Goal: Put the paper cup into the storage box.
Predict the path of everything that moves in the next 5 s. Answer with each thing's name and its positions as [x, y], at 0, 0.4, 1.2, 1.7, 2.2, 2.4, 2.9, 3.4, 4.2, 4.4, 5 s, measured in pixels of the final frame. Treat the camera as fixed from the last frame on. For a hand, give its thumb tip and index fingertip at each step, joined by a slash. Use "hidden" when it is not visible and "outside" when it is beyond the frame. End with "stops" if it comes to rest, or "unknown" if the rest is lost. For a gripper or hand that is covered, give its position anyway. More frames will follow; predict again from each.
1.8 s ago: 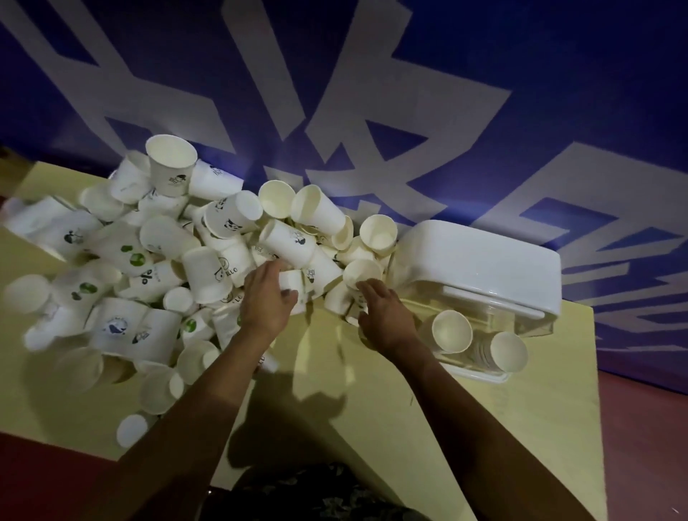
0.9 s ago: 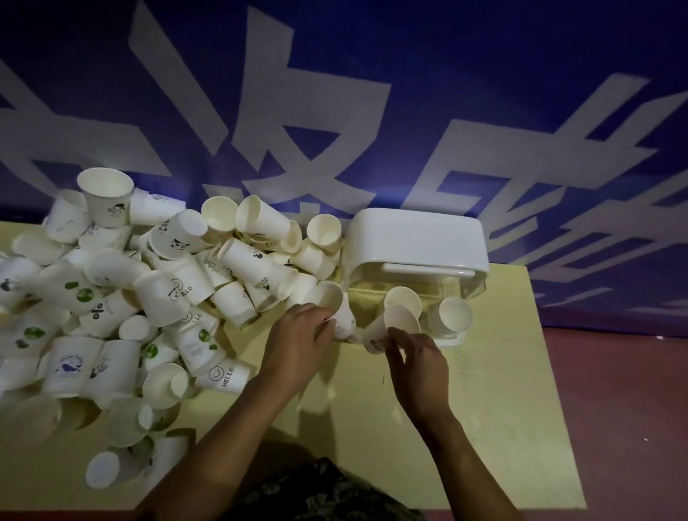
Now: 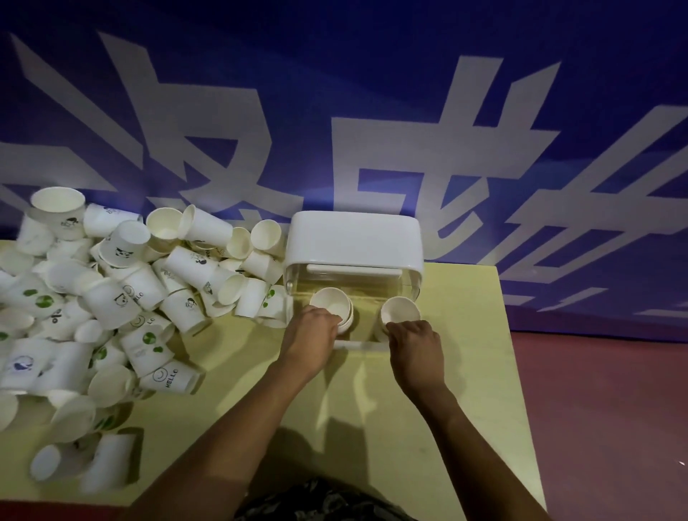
white paper cup: [112, 385] [112, 385] [118, 385] [122, 386] [164, 361] [193, 333] [312, 300] [330, 311] [346, 314] stops
HELLO smiley paper cup: [170, 377] [170, 377] [170, 377] [167, 374] [226, 370] [260, 345] [392, 314] stops
paper cup with green print: [146, 349] [146, 349] [146, 349] [146, 349] [146, 349] [146, 349] [146, 349] [146, 349] [146, 349] [146, 349] [187, 350]
left hand: [331, 319]/[337, 325] [335, 322]/[342, 318] [135, 382]/[122, 369] [128, 388]/[135, 387] [156, 362]/[166, 356] [185, 342]/[194, 336] [306, 328]/[316, 320] [326, 330]/[336, 326] [277, 331]/[283, 324] [205, 350]/[205, 334] [177, 364]/[182, 333]
right hand: [399, 338]/[390, 336] [391, 335]/[383, 330] [219, 390]/[213, 374] [160, 388]/[169, 351] [223, 372]/[224, 375] [258, 361]/[256, 356] [384, 341]/[381, 333] [389, 340]/[382, 332] [322, 344]/[315, 336] [277, 357]/[270, 359] [258, 312]/[257, 315]

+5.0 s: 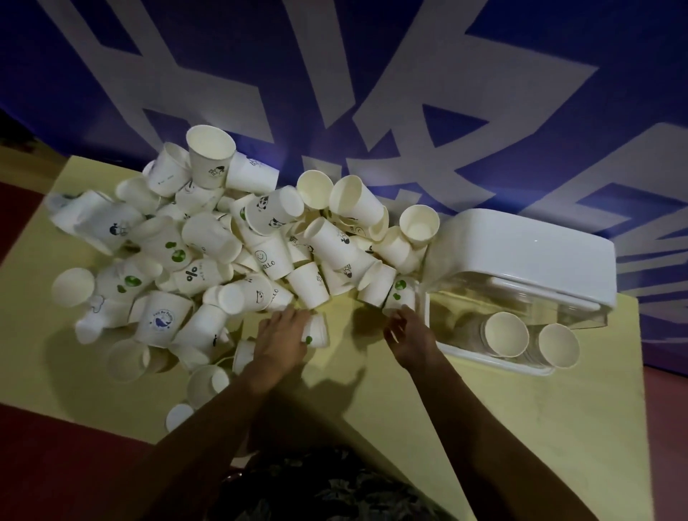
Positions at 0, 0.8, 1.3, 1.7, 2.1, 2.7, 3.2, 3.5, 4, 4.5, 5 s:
paper cup with green print: [312, 330] [350, 318] [494, 320] [502, 329] [489, 332] [498, 325] [498, 325] [498, 325] [498, 325] hidden hidden
paper cup with green print: [401, 295] [420, 335] [588, 358] [581, 352] [557, 348] [557, 343] [557, 343] [557, 343] [557, 343] hidden hidden
white paper cup: [377, 284] [377, 284] [377, 284] [377, 284] [377, 284] [377, 284] [360, 270] [361, 285] [373, 299] [511, 336] [516, 331]
paper cup with dark print: hidden hidden [377, 255] [377, 255] [377, 255] [377, 255] [401, 260] [398, 264] [425, 316] [574, 361] [570, 340]
left hand: [305, 343]/[308, 310] [346, 321]/[346, 318] [503, 354]/[506, 344] [518, 357]/[520, 353] [514, 353]/[510, 349] [394, 315]/[387, 297] [364, 287]/[359, 259] [342, 269]/[351, 255] [351, 289]/[360, 281] [499, 318]/[505, 325] [492, 326]/[493, 320]
right hand: [395, 307]/[392, 309] [419, 364]/[416, 358] [601, 394]/[597, 381] [587, 384]/[578, 380] [558, 377]/[549, 368] [470, 352]/[459, 342] [394, 296]/[394, 264] [403, 291]/[401, 277] [432, 337]/[433, 328] [582, 404]/[591, 388] [596, 387]/[594, 368]

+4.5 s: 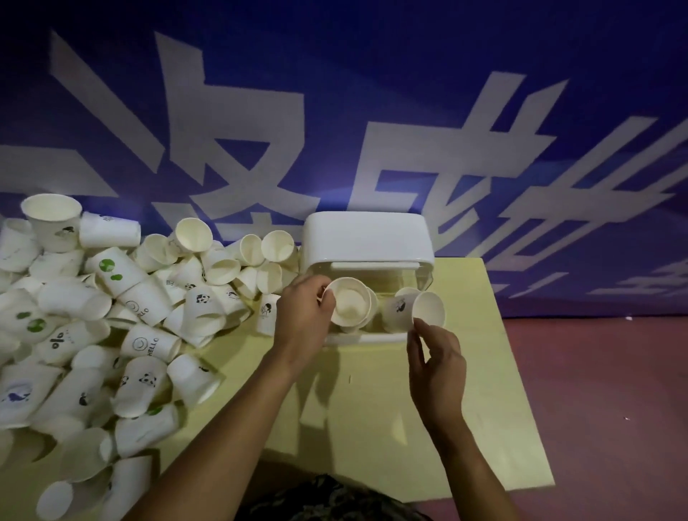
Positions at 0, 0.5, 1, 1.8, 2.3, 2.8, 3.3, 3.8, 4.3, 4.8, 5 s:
white paper cup: [348, 302] [364, 299] [368, 302] hidden hidden hidden hidden hidden hidden hidden hidden
paper cup with dark print: [414, 310] [420, 298] [406, 303] hidden hidden hidden hidden hidden hidden hidden hidden
stack of paper cups: [355, 312] [355, 312] [358, 307] [363, 289] [352, 286] [365, 275] stops
stack of paper cups: [400, 309] [400, 309] [408, 305] [396, 285] [395, 284] [395, 277] stops
white paper cup with small logo: [70, 497] [70, 497] [70, 497] [70, 497] [70, 497] [70, 497] [70, 497] [72, 493] [98, 480] [131, 432] [176, 377]
paper cup with dark print: [193, 379] [193, 379] [193, 379] [193, 379] [193, 379] [193, 379] [193, 379] [201, 373] [218, 382] [230, 379] [248, 371]
left hand: [327, 288]/[334, 292] [342, 300]/[344, 296] [356, 307]/[349, 289] [369, 281]/[349, 283] [368, 275]/[366, 275] [269, 369]/[261, 358] [62, 497]/[24, 512] [82, 487]/[54, 481] [99, 455]/[100, 464] [115, 424]/[124, 409] [154, 387]/[157, 395]
right hand: [411, 338]/[413, 323] [432, 325]/[427, 311] [417, 323]/[409, 313] [405, 289]/[407, 287] [401, 276]/[399, 275] [321, 369]/[319, 368] [214, 416]/[219, 410] [184, 395]/[184, 402] [207, 408]/[204, 412] [229, 399]/[223, 412] [248, 391]/[241, 407]

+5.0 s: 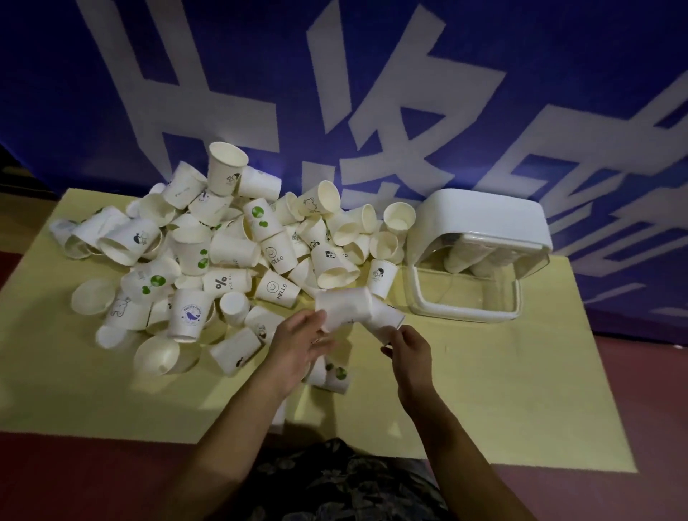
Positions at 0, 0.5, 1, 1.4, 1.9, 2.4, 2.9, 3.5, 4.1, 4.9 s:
white paper cup with small logo: [343, 308] [446, 272] [449, 276] [451, 277] hidden hidden hidden hidden hidden hidden
paper cup with dark print: [382, 319] [484, 315] [507, 274] [474, 273] [448, 268] [447, 278] [441, 279] [441, 279] hidden hidden
white paper cup: [275, 360] [275, 360] [275, 360] [275, 360] [275, 360] [275, 360] [297, 357] [313, 339] [406, 276] [453, 270]
paper cup with green print: [328, 375] [328, 375] [328, 375] [328, 375] [328, 375] [328, 375] [330, 387] [355, 365] [487, 257] hidden
left hand: [325, 314]/[326, 321] [442, 279]/[440, 293] [450, 290]/[451, 294] [440, 290]/[439, 290] [385, 313]/[385, 306] [342, 319]/[343, 311] [306, 359]/[303, 355] [318, 345]/[321, 339] [401, 284]/[402, 288] [452, 290]/[456, 278]
right hand: [392, 333]/[387, 346] [503, 328]/[493, 327] [517, 295]/[513, 292] [475, 295]/[469, 292] [446, 289]/[439, 282] [425, 308]/[426, 292] [341, 396]/[329, 371] [358, 377]/[358, 372] [467, 289]/[466, 282] [478, 303]/[471, 293]

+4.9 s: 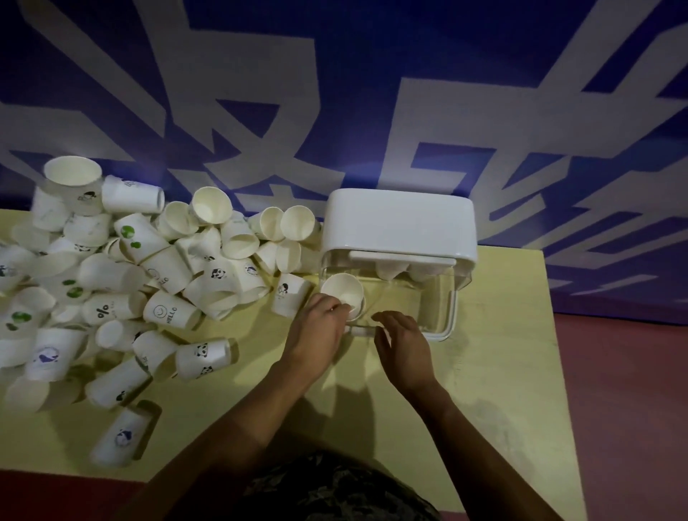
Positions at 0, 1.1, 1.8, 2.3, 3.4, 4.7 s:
panda paper cup: [204, 358] [209, 353] [243, 321] [291, 296] [353, 296] [353, 296]
paper cup with dark print: [289, 294] [289, 293] [295, 325] [347, 300] hidden hidden
paper cup with blue whale logo: [122, 436] [122, 436] [122, 436] [122, 436] [122, 436] [152, 420]
left hand: [339, 319]/[349, 303] [190, 358]/[189, 362] [224, 331]/[224, 334] [274, 314]/[280, 303] [318, 327]/[323, 319] [120, 430]/[114, 431]
right hand: [379, 331]/[374, 318] [285, 301]/[296, 276] [292, 334]/[292, 335] [344, 324]/[340, 328] [358, 361]/[350, 351] [158, 364]/[160, 367]

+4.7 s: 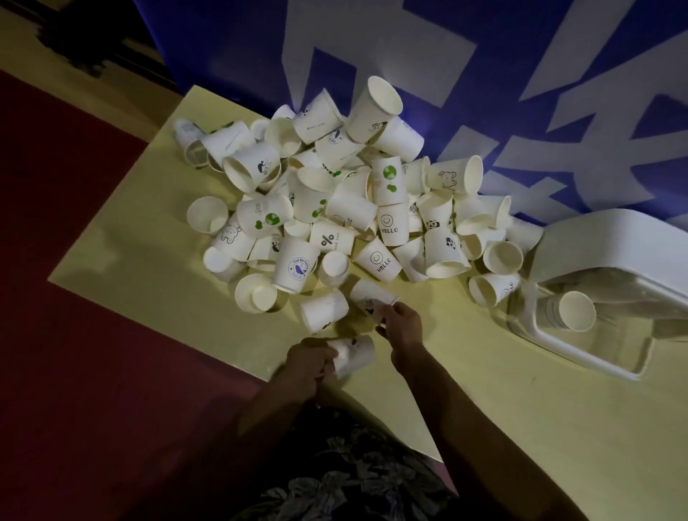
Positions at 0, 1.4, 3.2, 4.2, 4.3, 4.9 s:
paper cup with blue whale logo: [349, 356] [581, 308] [575, 312] hidden hidden hidden
paper cup with dark print: [373, 299] [576, 308] hidden hidden hidden hidden
paper cup with dark print: [324, 309] [324, 309] [361, 342] [536, 292] [550, 292] [604, 300]
HELLO smiley paper cup: [493, 288] hidden [507, 286] [642, 317] [640, 323] [654, 343]
left hand: [336, 357]/[334, 356] [597, 309]/[604, 309] [394, 350]/[380, 360] [552, 289]/[547, 291] [567, 291]/[568, 297] [647, 322]/[640, 327]
right hand: [380, 309]/[377, 312] [581, 333]/[576, 327] [489, 298]/[488, 300] [648, 336]/[650, 329] [643, 337]/[651, 330] [627, 347]/[622, 339]

